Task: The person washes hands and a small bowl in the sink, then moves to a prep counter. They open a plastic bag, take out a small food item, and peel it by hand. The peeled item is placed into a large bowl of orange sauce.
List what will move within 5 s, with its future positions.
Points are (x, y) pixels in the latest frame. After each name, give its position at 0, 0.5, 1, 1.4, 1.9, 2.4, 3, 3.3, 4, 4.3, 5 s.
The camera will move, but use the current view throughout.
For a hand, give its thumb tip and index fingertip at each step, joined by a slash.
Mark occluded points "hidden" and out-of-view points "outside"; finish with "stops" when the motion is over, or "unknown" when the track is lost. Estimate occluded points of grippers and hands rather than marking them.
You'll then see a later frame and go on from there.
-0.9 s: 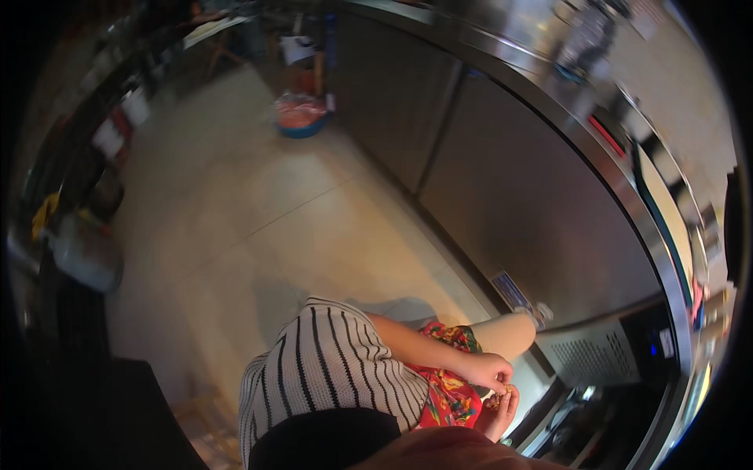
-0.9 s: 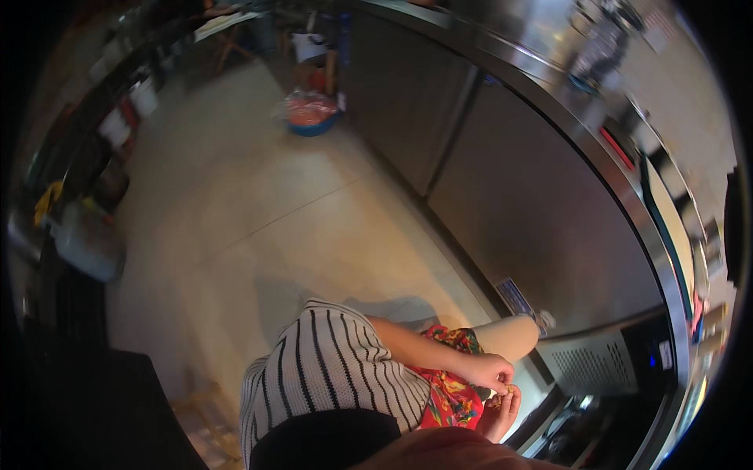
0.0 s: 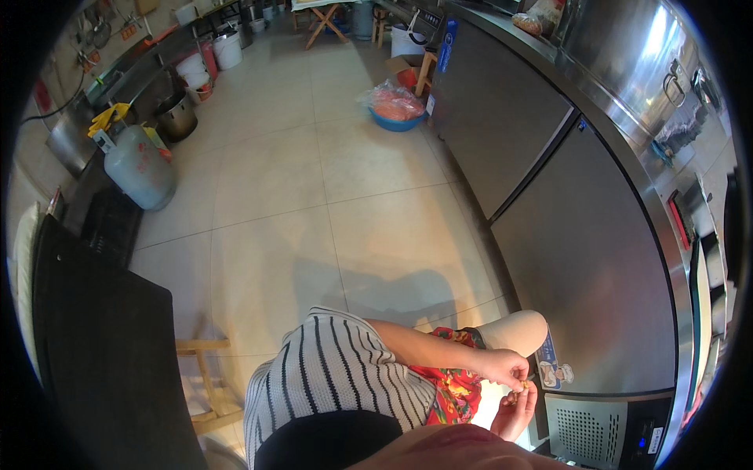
small brown food item: (524, 385) (528, 385) (525, 387) (518, 394) (514, 396) (512, 395) stops
left hand: (517, 389)/(516, 382) (521, 389)/(520, 383) (520, 391)/(519, 385) (522, 391)/(516, 392) (518, 391)/(514, 394) (517, 390)/(513, 393) stops

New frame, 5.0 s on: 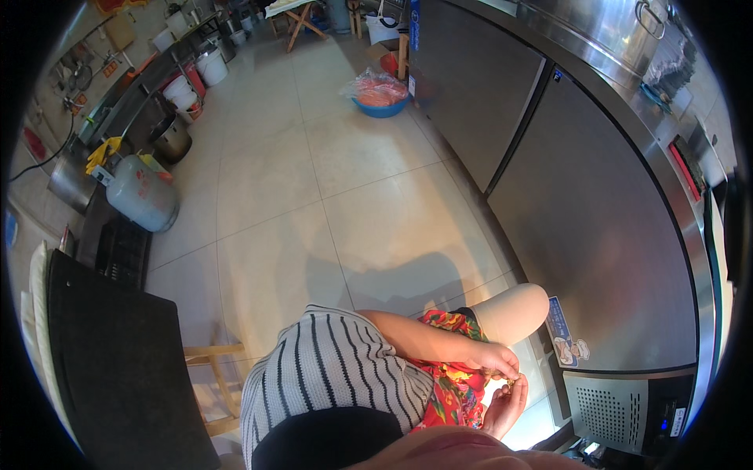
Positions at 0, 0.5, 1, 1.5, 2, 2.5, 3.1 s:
small brown food item: (511, 381) (509, 381) (509, 381) (509, 375) (501, 342) (495, 351) (488, 350)
left hand: (516, 377)/(511, 379) (515, 377)/(510, 379) (515, 377)/(510, 379) (513, 372)/(509, 374) (504, 346)/(499, 347) (496, 346)/(493, 347) (482, 345)/(484, 347)

